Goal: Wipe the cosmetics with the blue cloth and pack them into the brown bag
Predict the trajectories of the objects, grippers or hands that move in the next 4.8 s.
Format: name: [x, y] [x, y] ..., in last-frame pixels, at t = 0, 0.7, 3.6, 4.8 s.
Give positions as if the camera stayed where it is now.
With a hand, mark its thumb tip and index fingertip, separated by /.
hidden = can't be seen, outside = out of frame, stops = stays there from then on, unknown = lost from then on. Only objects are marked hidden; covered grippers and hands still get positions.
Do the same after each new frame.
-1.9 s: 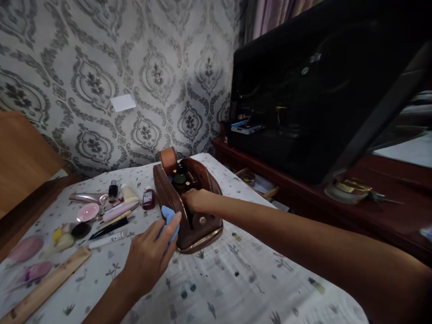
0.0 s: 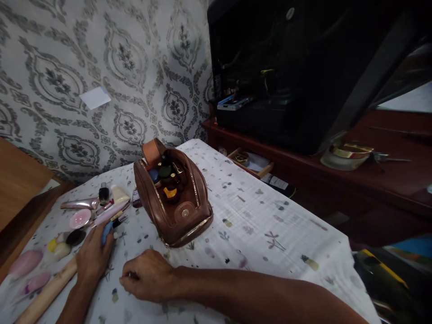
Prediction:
blue cloth: [107, 232] [110, 230] [89, 221] hidden
left hand: [110, 230]/[109, 219] [109, 232]/[111, 224] [92, 204]/[92, 209] [53, 232]/[48, 233]
right hand: [119, 283]/[124, 284] [122, 260]/[120, 270] [119, 264]/[120, 275] [118, 267]/[120, 276]

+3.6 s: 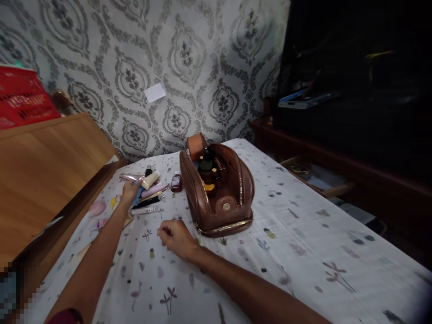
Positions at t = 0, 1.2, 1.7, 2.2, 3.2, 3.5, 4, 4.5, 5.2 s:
blue cloth: [138, 193] hidden [123, 205] [124, 201] [153, 190] [159, 200] [168, 204] [162, 204] [92, 211]
flat pink compact with clear rim: [132, 189] [132, 189] [132, 189] [131, 184] [167, 170] [167, 195] [172, 194] stops
left hand: [142, 180]/[141, 183] [116, 193]/[112, 193] [138, 189]/[135, 183] [138, 183]/[133, 183] [170, 167]/[167, 163] [170, 203]/[168, 186] [172, 206]/[174, 194] [161, 210]/[166, 195] [94, 200]/[92, 200]
right hand: [159, 232]/[160, 240] [158, 234]/[159, 241] [159, 236]/[158, 242] [158, 236]/[156, 239] [167, 222]/[164, 215] [170, 216]/[176, 195] [172, 221]/[169, 204] [171, 223]/[164, 210] [172, 228]/[167, 223]

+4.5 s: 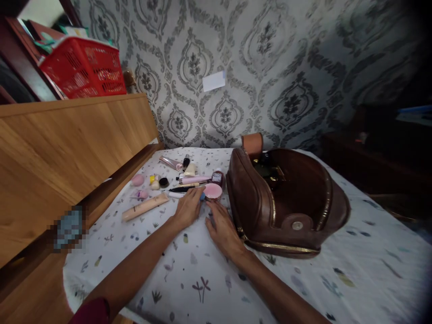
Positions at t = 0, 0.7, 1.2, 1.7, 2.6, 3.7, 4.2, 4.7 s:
blue cloth: [202, 196] [135, 182] [136, 184] [133, 192] [162, 186] [203, 215] [197, 209] [198, 203]
round pink jar: [138, 180] [138, 178] [140, 179] [145, 181] [173, 184] hidden [195, 214] [195, 214]
left hand: [199, 201]/[207, 188] [138, 172]/[136, 171] [144, 181]/[139, 175] [147, 181]/[144, 178] [175, 185]/[174, 177] [205, 219]/[210, 207] [198, 200]/[198, 206] [199, 197]/[201, 194]
right hand: [208, 218]/[203, 202] [208, 222]/[202, 216] [207, 222]/[202, 216] [207, 223]/[202, 215] [207, 223]/[201, 219] [202, 226]/[205, 211] [197, 229]/[204, 212] [197, 229]/[204, 210]

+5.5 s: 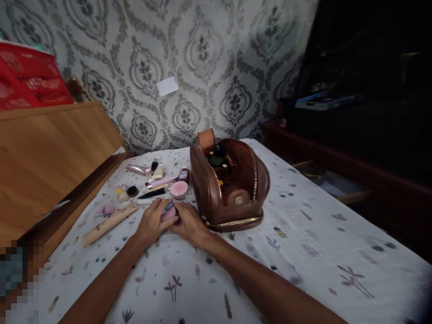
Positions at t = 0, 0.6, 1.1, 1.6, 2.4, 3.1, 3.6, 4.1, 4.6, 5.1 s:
blue cloth: [167, 208] [156, 208] [156, 209] [161, 212] [161, 220] [159, 225] [159, 228] [161, 225] [158, 223] [152, 217]
round pink jar: [169, 215] [164, 216] [164, 219] [170, 208] [177, 204] [173, 205] [173, 208] [173, 207] stops
left hand: [175, 214]/[173, 202] [162, 205]/[161, 207] [164, 205]/[165, 208] [169, 205]/[166, 194] [168, 206]/[166, 203] [164, 202]/[164, 212] [164, 205]/[169, 206] [164, 204]/[167, 201] [163, 206]/[164, 203] [154, 199]/[153, 206]
right hand: [168, 224]/[169, 212] [165, 228]/[166, 209] [162, 230]/[167, 215] [167, 221]/[174, 202] [167, 217]/[177, 197] [172, 214]/[176, 200] [171, 217]/[175, 202] [173, 217]/[176, 199] [173, 216]/[175, 200] [173, 213]/[174, 200]

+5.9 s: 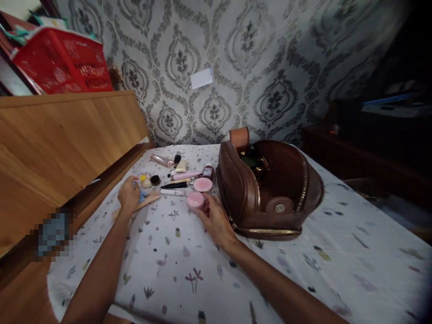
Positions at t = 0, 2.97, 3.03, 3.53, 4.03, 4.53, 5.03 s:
blue cloth: [143, 193] [137, 193] [137, 192] [145, 193] [142, 191] [147, 190] [183, 208]
left hand: [134, 184]/[136, 181] [144, 180]/[141, 180] [144, 179]/[142, 179] [159, 182]/[152, 183] [157, 180]/[153, 177] [161, 184]/[156, 182] [195, 194]/[195, 186]

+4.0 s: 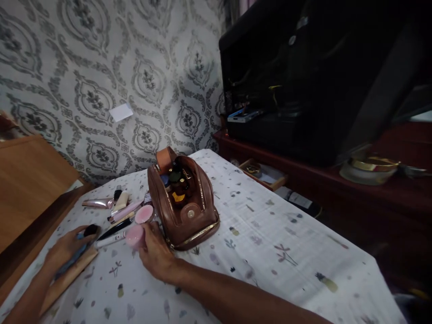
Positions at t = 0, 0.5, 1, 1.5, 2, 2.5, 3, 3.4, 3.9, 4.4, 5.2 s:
blue cloth: [73, 255] [79, 250] [122, 251] [125, 248] [123, 251] [123, 263] [117, 270] [118, 271] [116, 259] [132, 234] [147, 219]
round pink jar: [136, 236] [134, 234] [135, 234] [137, 236] [136, 240] [135, 242] [128, 244] [129, 242] [124, 227] [134, 198] [160, 169]
left hand: [94, 229]/[90, 227] [99, 232]/[93, 232] [130, 229]/[134, 218] [137, 242]/[136, 223] [136, 245]/[136, 227] [127, 232]/[132, 226] [122, 235]/[130, 228] [121, 232]/[129, 238] [117, 219]/[125, 222] [128, 195]/[137, 199] [156, 214]/[160, 198]
right hand: [142, 249]/[137, 226] [142, 247]/[137, 225] [141, 247]/[137, 225] [140, 251]/[136, 229] [133, 254]/[136, 225] [128, 262]/[133, 232] [124, 262]/[125, 234] [126, 259]/[129, 231] [117, 244]/[123, 215] [130, 213]/[134, 189] [158, 173]/[163, 168]

